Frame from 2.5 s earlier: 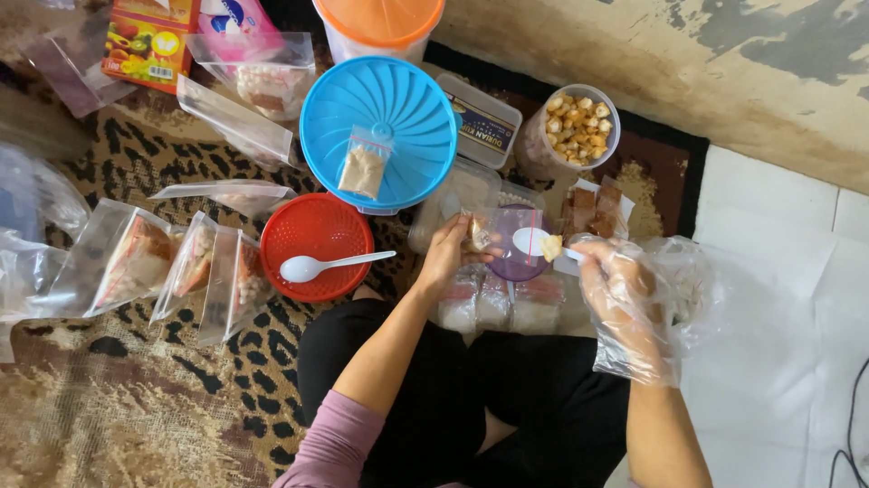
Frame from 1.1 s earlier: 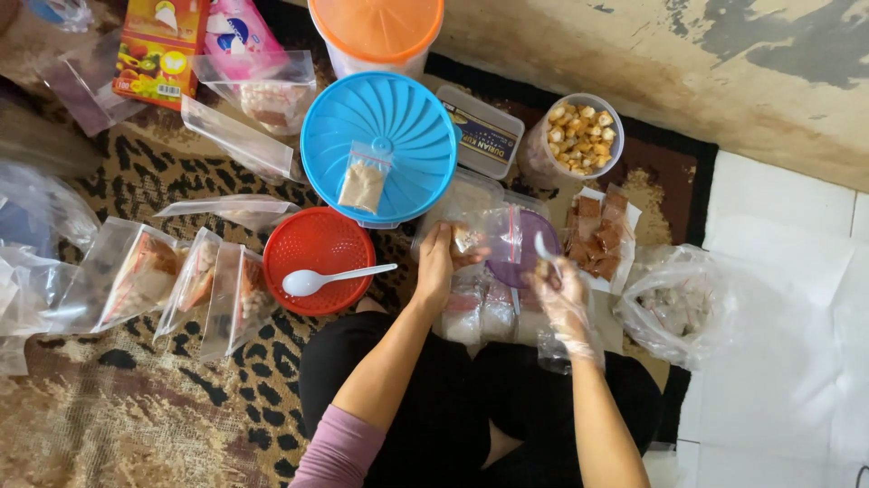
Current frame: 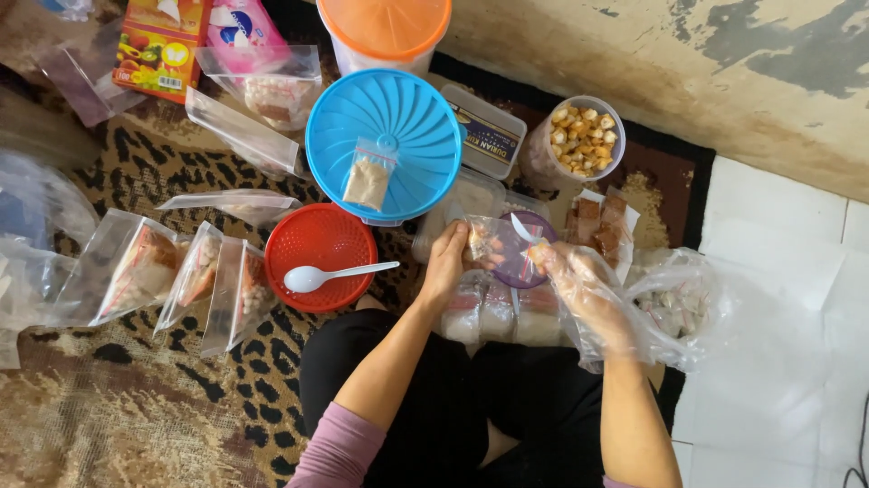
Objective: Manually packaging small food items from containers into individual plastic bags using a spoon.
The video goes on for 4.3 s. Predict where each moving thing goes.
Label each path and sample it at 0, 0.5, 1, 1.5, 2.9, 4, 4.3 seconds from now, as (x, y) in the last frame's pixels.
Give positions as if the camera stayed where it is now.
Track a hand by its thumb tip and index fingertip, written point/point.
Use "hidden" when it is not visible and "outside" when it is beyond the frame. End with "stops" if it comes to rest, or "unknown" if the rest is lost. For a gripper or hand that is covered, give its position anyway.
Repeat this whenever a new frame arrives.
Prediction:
small clear zip bag with red seal: (494, 244) (494, 240) (501, 245) (489, 242) (514, 252) (513, 238) (509, 240)
white plastic spoon: (531, 236) (535, 240) (604, 246) (538, 249) (539, 280) (607, 141) (628, 157)
left hand: (460, 225)/(481, 231) (459, 225)/(478, 231) (463, 223)/(480, 225) (453, 221)/(471, 231) (494, 245)/(501, 229) (482, 231)/(484, 219) (481, 232)/(484, 218)
right hand: (545, 252)/(539, 277) (539, 255)/(538, 276) (556, 246)/(555, 246) (525, 260)/(522, 243) (515, 273)/(498, 253) (627, 158)/(623, 148) (651, 154)/(649, 167)

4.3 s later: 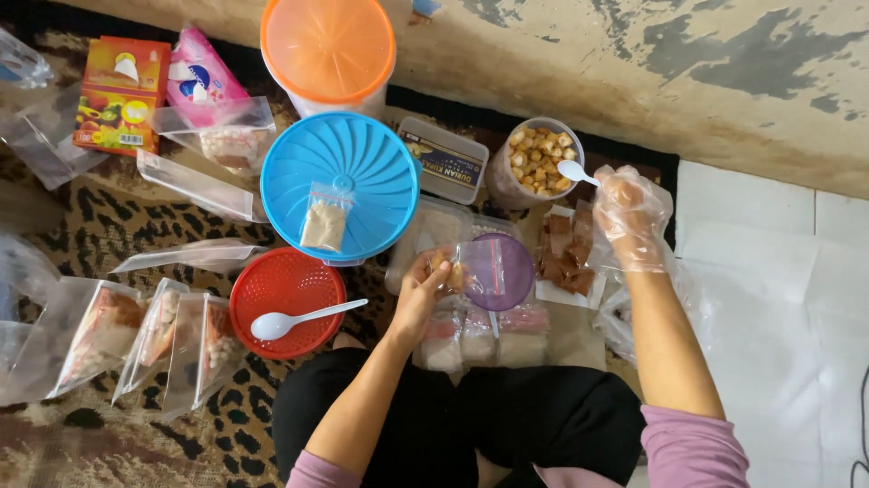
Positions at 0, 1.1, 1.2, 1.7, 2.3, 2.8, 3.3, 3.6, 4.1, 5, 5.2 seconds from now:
white plastic spoon: (582, 176) (561, 162) (563, 170) (562, 168) (541, 268) (516, 276) (483, 267) (495, 269) (483, 267) (486, 282) (487, 286)
left hand: (445, 264)/(447, 249) (447, 264)/(450, 249) (448, 264)/(450, 249) (447, 265)/(448, 250) (439, 261)/(448, 253) (443, 262)/(454, 256) (451, 266)/(462, 264) (451, 267)/(461, 258) (453, 269)/(462, 265) stops
right hand: (604, 172)/(604, 184) (578, 177)/(567, 163) (586, 184)/(571, 173) (568, 198)/(565, 182) (579, 279)/(561, 265) (560, 282)/(538, 272) (527, 275)/(521, 267) (537, 281)/(534, 276) (534, 275)/(533, 275) (537, 296)/(526, 294) (539, 291)/(522, 291)

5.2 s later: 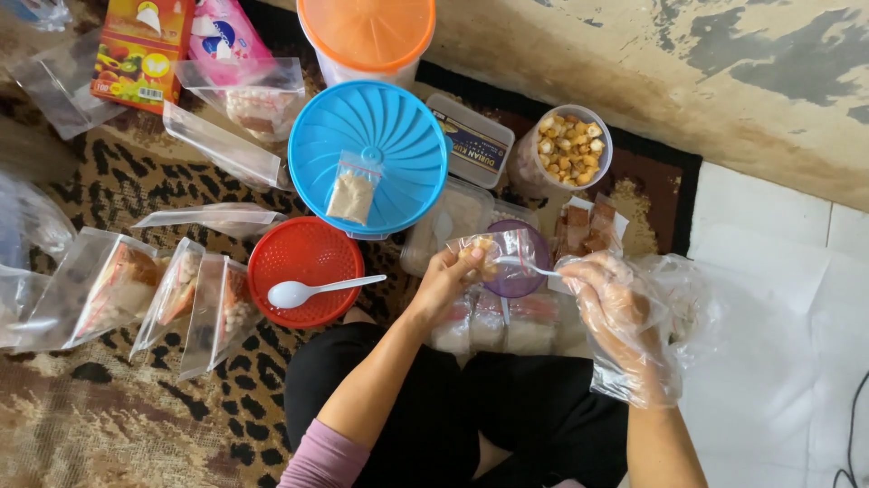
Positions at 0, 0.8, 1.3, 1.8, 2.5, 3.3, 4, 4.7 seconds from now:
small clear zip bag with red seal: (498, 253) (481, 239) (481, 240) (484, 241) (486, 241) (512, 355) (520, 459) (525, 465)
white plastic spoon: (530, 266) (560, 250) (634, 181) (621, 141) (580, 139) (583, 160) stops
round translucent purple lid: (512, 260) (515, 256) (584, 177) (574, 147) stops
left hand: (481, 248)/(485, 248) (463, 233)/(466, 240) (462, 231)/(465, 239) (465, 233)/(468, 241) (468, 234)/(472, 236) (499, 356)/(497, 335) (508, 444)/(511, 419) (536, 469)/(533, 453)
right hand: (573, 277)/(555, 275) (577, 249)/(545, 243) (605, 202)/(607, 213) (580, 159)/(616, 171) (571, 156)/(598, 136) (530, 386)/(525, 383) outside outside/(578, 435)

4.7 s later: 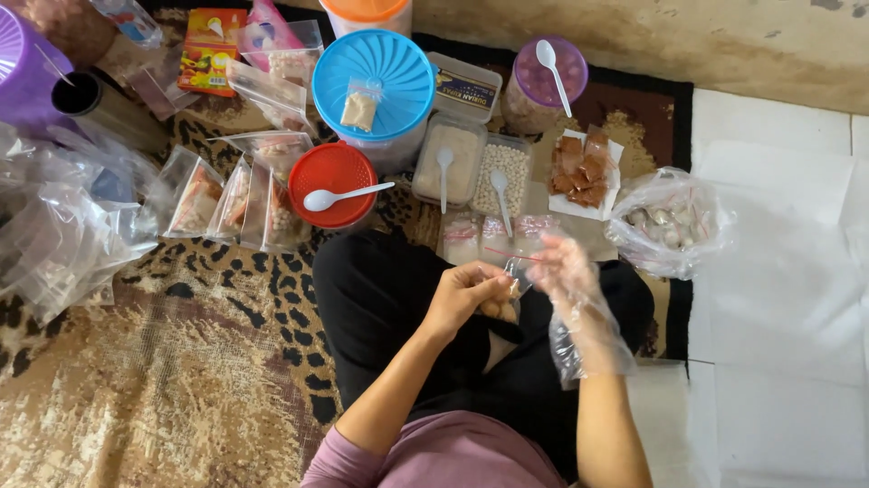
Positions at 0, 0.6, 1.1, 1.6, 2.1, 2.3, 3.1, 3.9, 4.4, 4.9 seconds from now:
small clear zip bag with red seal: (505, 282) (503, 288) (505, 292) (501, 297) (502, 291) (502, 291) (501, 287) (492, 290) (490, 290) (489, 255)
left hand: (514, 280)/(513, 275) (501, 264)/(516, 265) (514, 273)/(512, 262) (505, 270)/(506, 268) (505, 266)/(505, 263) (505, 266)/(505, 263) (512, 267)/(509, 268) (500, 276)/(496, 275) (488, 262)/(485, 263) (475, 247)/(468, 230)
right hand: (534, 273)/(542, 242) (510, 271)/(520, 273) (515, 266)/(528, 272) (504, 266)/(510, 269) (513, 268)/(518, 268) (511, 268)/(517, 267) (507, 267)/(511, 268) (503, 277)/(508, 279) (523, 285)/(526, 292) (489, 276)/(489, 265)

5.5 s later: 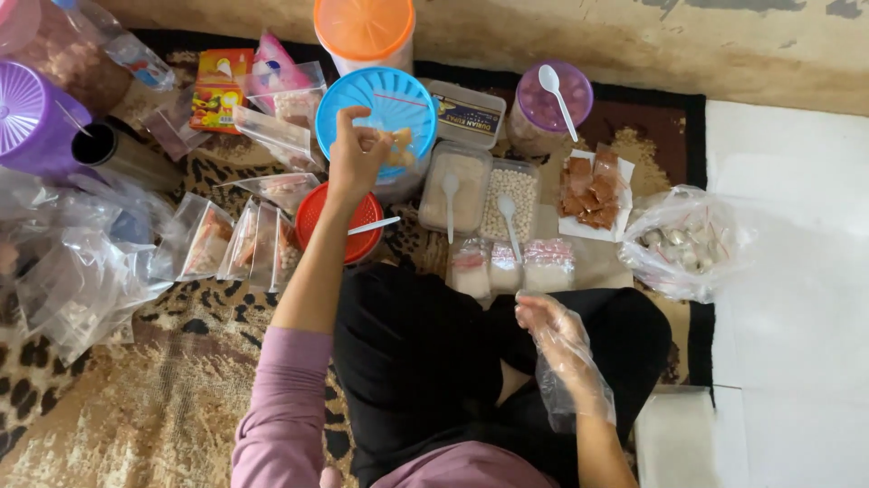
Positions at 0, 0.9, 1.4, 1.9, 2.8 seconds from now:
larger empty clear plastic pouch: hidden (676, 450) (678, 456) (811, 442) (538, 296)
right hand: (523, 313)/(516, 300) (725, 380)/(726, 374) (656, 397)/(657, 387) (777, 384)/(778, 390) (657, 374)/(673, 345)

